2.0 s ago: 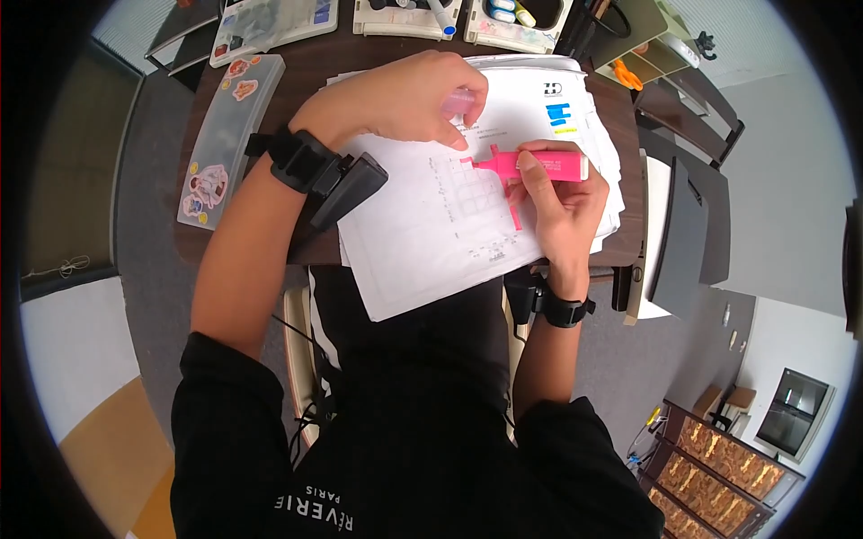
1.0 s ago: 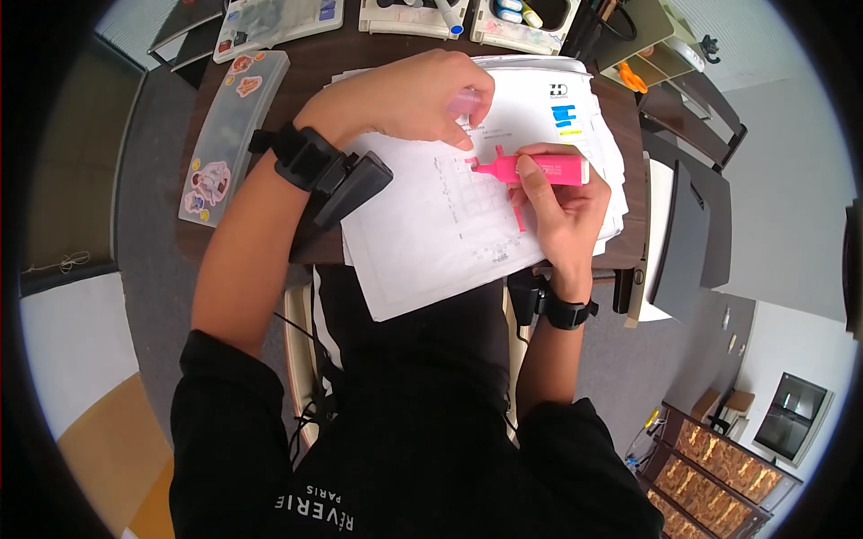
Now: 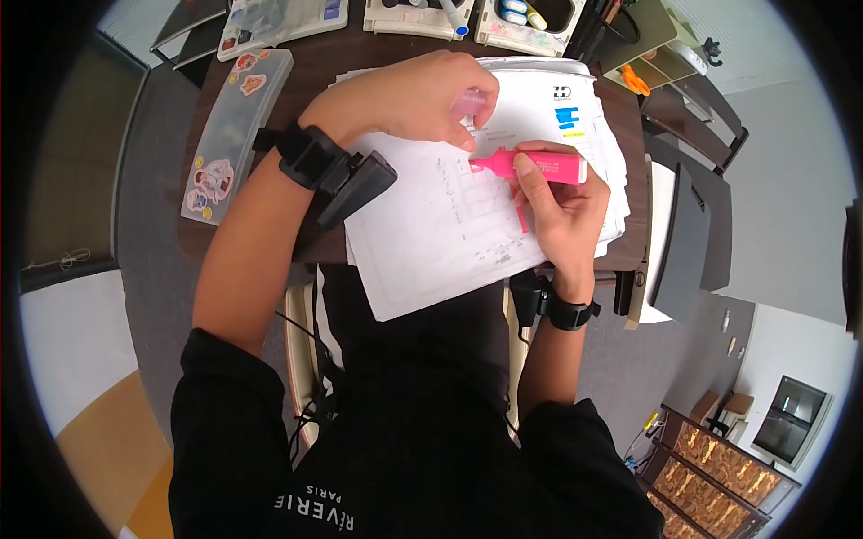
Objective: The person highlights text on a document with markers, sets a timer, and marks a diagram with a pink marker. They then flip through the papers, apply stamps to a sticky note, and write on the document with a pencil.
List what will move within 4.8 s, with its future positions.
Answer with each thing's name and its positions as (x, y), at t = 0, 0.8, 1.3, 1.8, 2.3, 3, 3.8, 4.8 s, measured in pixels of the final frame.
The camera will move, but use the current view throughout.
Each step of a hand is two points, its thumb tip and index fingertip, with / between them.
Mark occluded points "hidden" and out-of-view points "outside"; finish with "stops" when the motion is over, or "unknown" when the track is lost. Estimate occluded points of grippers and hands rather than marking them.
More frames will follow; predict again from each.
pink highlighter: (535, 166) (539, 169) (539, 167) (538, 168) (550, 174) (546, 164) (544, 165) (552, 162)
right hand: (516, 162)/(517, 153) (524, 162)/(523, 156) (524, 160)/(522, 154) (521, 163)/(521, 157) (537, 166)/(538, 159) (531, 157)/(534, 150) (527, 158)/(528, 153) (540, 154)/(539, 151)

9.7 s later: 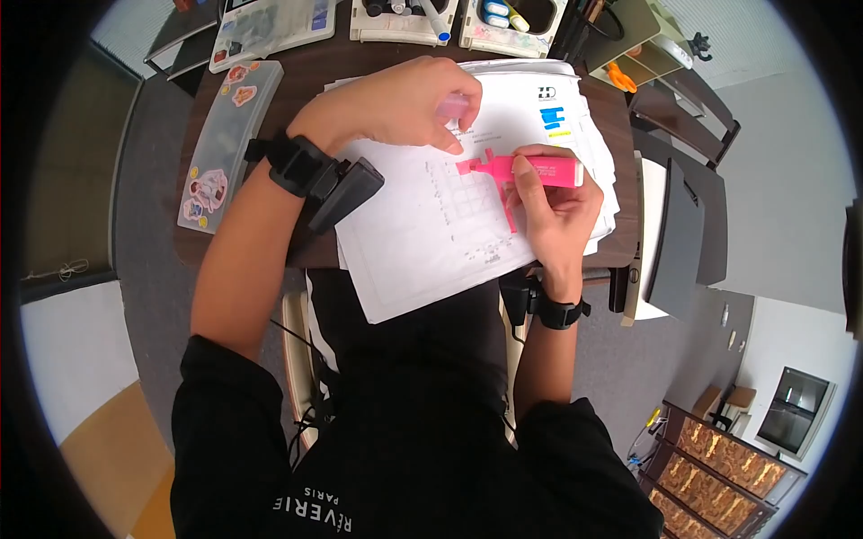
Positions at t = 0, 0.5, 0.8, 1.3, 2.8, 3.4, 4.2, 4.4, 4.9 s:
pink highlighter: (531, 168) (538, 168) (551, 170) (534, 172) (553, 170) (542, 176) (533, 177) (534, 177) (542, 175)
right hand: (516, 163)/(517, 157) (522, 158)/(523, 155) (540, 158)/(539, 154) (519, 164)/(519, 158) (543, 161)/(544, 154) (525, 169)/(527, 160) (518, 172)/(520, 166) (519, 171)/(520, 165) (527, 167)/(528, 164)

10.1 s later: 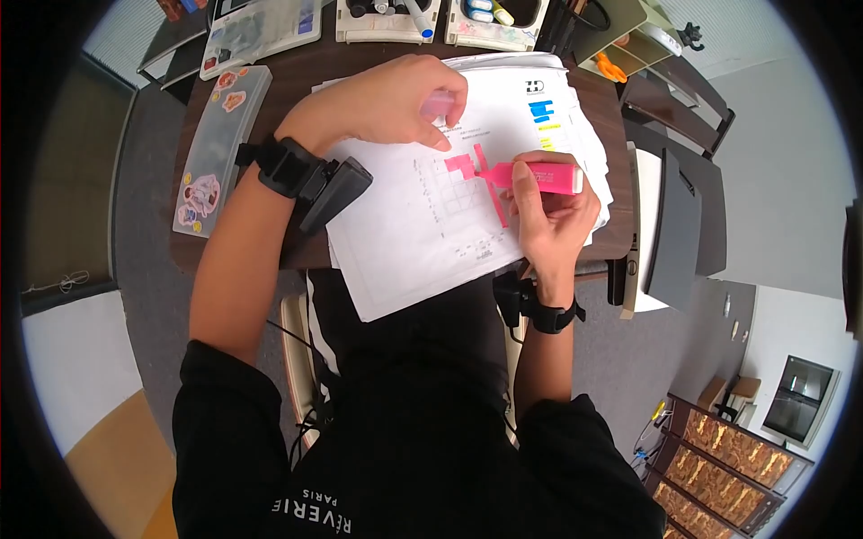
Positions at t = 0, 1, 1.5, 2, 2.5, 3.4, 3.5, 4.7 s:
pink highlighter: (531, 177) (541, 162) (534, 147) (530, 153) (528, 152) (530, 156) (530, 156) (535, 162)
right hand: (517, 167)/(519, 165) (524, 157)/(528, 149) (516, 145)/(517, 136) (508, 149)/(513, 141) (506, 149)/(511, 141) (509, 150)/(511, 144) (509, 150)/(511, 144) (516, 155)/(516, 153)

